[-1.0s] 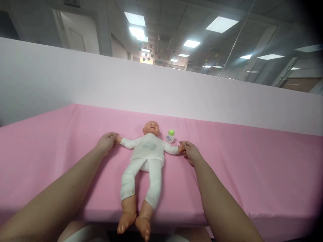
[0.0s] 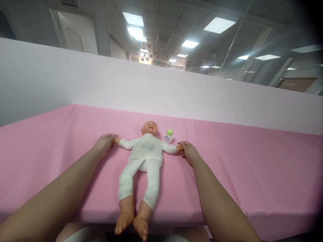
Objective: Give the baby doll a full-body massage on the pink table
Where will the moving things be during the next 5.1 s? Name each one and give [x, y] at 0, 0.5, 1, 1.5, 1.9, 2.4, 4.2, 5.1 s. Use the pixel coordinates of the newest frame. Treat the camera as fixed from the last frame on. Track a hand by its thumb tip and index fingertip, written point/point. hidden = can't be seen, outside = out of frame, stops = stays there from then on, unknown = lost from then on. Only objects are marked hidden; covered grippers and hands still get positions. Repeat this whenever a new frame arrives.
left hand: [117, 137]/[117, 137] [120, 137]/[117, 138] [118, 138]/[117, 134] [120, 137]/[119, 137] [118, 137]/[119, 136] [120, 138]/[118, 136] [127, 139]/[125, 139] [141, 150]/[142, 144]
right hand: [179, 143]/[179, 144] [176, 146]/[179, 146] [180, 142]/[180, 142] [177, 146]/[180, 146] [181, 143]/[181, 144] [177, 145]/[180, 146] [176, 143]/[178, 145] [161, 152]/[158, 144]

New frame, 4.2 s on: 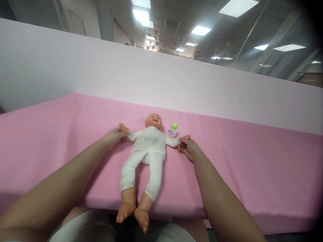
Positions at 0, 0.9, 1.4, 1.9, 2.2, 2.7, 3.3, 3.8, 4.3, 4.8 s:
left hand: [130, 130]/[127, 131] [143, 142]/[145, 136] [123, 124]/[121, 127] [140, 137]/[139, 130] [144, 146]/[149, 136] [122, 126]/[117, 127] [141, 136]/[140, 130] [144, 139]/[144, 134] [124, 129]/[122, 129] [135, 136]/[134, 129]
right hand: [180, 138]/[181, 140] [164, 145]/[161, 137] [179, 139]/[182, 139] [168, 140]/[169, 133] [161, 147]/[155, 140] unknown

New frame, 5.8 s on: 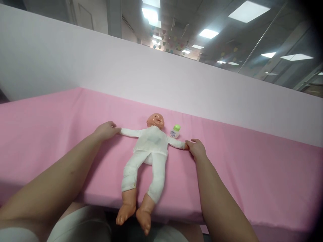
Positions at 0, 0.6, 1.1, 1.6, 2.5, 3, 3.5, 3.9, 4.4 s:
left hand: [121, 129]/[116, 127] [144, 138]/[144, 130] [144, 144]/[145, 132] [123, 128]/[119, 127] [143, 142]/[148, 137] [125, 127]/[120, 125] [127, 125]/[124, 122] [146, 145]/[151, 142] [126, 127]/[121, 121]
right hand: [186, 140]/[191, 140] [164, 144]/[165, 138] [165, 145]/[166, 139] [183, 140]/[187, 140] [161, 149]/[158, 141] [185, 138]/[189, 135] [184, 136]/[186, 133] [164, 148]/[158, 140] [184, 136]/[188, 131]

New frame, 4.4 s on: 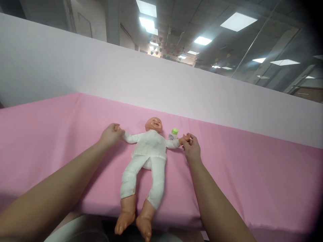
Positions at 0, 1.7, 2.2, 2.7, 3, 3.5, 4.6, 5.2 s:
left hand: [125, 131]/[120, 126] [138, 151]/[141, 140] [142, 146]/[147, 142] unknown
right hand: [182, 140]/[186, 134] [172, 138]/[172, 133] [163, 147]/[153, 137] [177, 137]/[184, 133] [184, 142]/[191, 140] [172, 140]/[175, 130] [178, 141]/[181, 136] [172, 142]/[178, 129]

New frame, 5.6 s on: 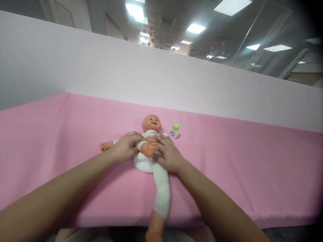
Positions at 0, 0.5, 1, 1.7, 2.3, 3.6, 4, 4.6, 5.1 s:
left hand: [138, 149]/[147, 143] [144, 170]/[153, 165] unknown
right hand: [152, 156]/[149, 141] [171, 138]/[176, 127] [182, 138]/[184, 138] [155, 152]/[152, 141] [186, 135]/[186, 134] [162, 146]/[163, 133] [182, 137]/[183, 134] [167, 141]/[167, 131] [158, 146]/[158, 136]

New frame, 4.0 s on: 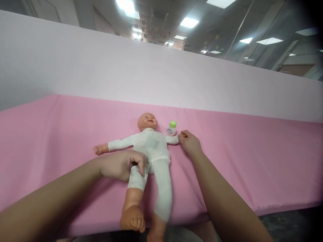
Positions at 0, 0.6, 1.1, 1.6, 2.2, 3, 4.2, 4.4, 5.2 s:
baby doll in white outfit: [151, 151] [151, 152] [151, 152] [151, 152] [151, 153] [152, 152] [145, 150] [144, 148] [142, 146]
left hand: [137, 188]/[142, 177] [137, 151]/[138, 145] [138, 153]/[139, 146] [140, 192]/[146, 185] [140, 154]/[140, 148] [141, 181]/[146, 173] [136, 139]/[128, 144] [135, 138]/[129, 143] [126, 132]/[120, 123]
right hand: [180, 134]/[181, 131] [165, 140]/[164, 129] [156, 145]/[156, 135] [180, 136]/[182, 132] [160, 144]/[159, 133] [178, 130]/[181, 126] [146, 170]/[145, 145] [138, 222]/[132, 184] [148, 189]/[142, 170]

